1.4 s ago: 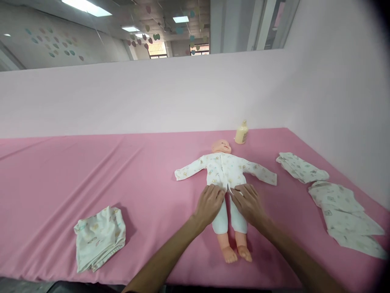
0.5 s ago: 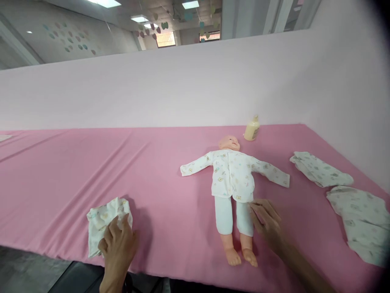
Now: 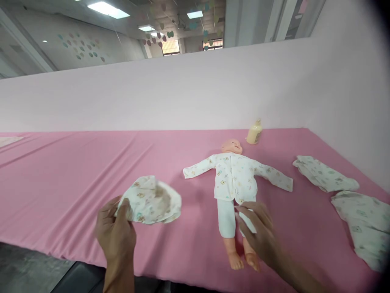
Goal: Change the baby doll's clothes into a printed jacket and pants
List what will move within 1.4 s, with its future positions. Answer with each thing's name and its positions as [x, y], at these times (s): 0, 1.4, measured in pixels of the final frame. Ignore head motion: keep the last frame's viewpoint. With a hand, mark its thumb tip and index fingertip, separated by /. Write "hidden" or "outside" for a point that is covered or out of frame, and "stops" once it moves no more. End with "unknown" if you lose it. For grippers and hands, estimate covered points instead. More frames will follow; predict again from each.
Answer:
right hand: [240, 218]/[236, 210] [262, 126]/[266, 130]

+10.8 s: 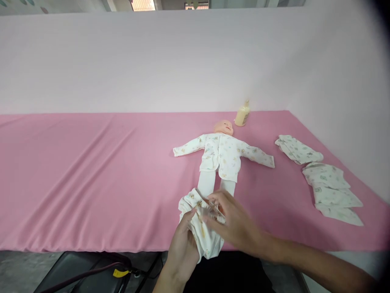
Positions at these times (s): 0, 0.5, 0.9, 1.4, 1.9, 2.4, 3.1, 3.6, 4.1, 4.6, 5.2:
white printed baby pants: [202, 224] [197, 213] [193, 214] [193, 215] [192, 214] [192, 216] [191, 215] [198, 208] [201, 204] stops
left hand: [198, 208]/[204, 200] [198, 210]/[205, 200] [201, 212]/[199, 196] [202, 214]/[199, 196] [202, 216]/[199, 196] [201, 216]/[199, 197] [201, 213]/[197, 200] [204, 220]/[211, 222] [191, 217]/[192, 210] [194, 209]/[190, 206] [204, 220]/[196, 207]
right hand: [207, 215]/[208, 203] [212, 234]/[203, 220] [211, 232]/[200, 221] [207, 237]/[198, 226] [203, 233]/[195, 223] [202, 240]/[187, 218] [209, 229]/[198, 218] [211, 213]/[212, 211] [208, 206]/[214, 204] [211, 203]/[210, 195] [209, 211]/[204, 195]

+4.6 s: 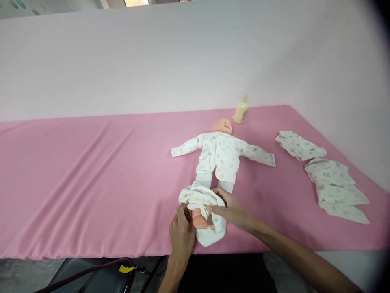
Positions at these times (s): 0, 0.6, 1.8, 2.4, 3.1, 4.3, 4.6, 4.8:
white printed baby pants: [202, 206] [201, 205] [204, 210] [204, 206] [207, 211] [211, 213] [211, 212] [206, 214]
left hand: [192, 212]/[188, 208] [203, 223]/[194, 210] [199, 220]/[193, 208] [206, 235]/[198, 229] [215, 231]/[195, 214] [219, 262]/[216, 248] [201, 248]/[205, 252] [178, 227]/[173, 236]
right hand: [209, 207]/[208, 198] [207, 215]/[202, 197] [217, 221]/[213, 211] [213, 205]/[216, 206] [232, 233]/[233, 222] [215, 203]/[208, 199] [225, 212]/[204, 191] [224, 203]/[205, 183]

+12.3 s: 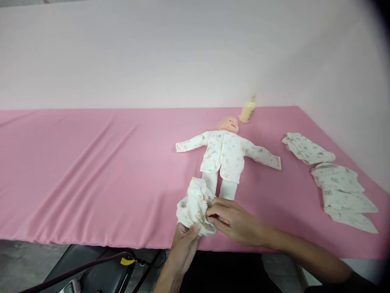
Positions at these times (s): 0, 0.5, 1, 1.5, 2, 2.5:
white printed baby pants: [196, 208] [197, 207] [199, 212] [215, 220] [218, 213] [219, 209]
left hand: [200, 219]/[198, 198] [202, 210]/[206, 214] [206, 218]/[208, 209] [217, 228]/[212, 209] [226, 213]/[223, 198] [227, 209]/[229, 196]
right hand: [211, 220]/[210, 227] [240, 198]/[237, 193] [235, 197]/[226, 199] [231, 193]/[225, 188] [231, 197]/[228, 193] [241, 205]/[241, 197]

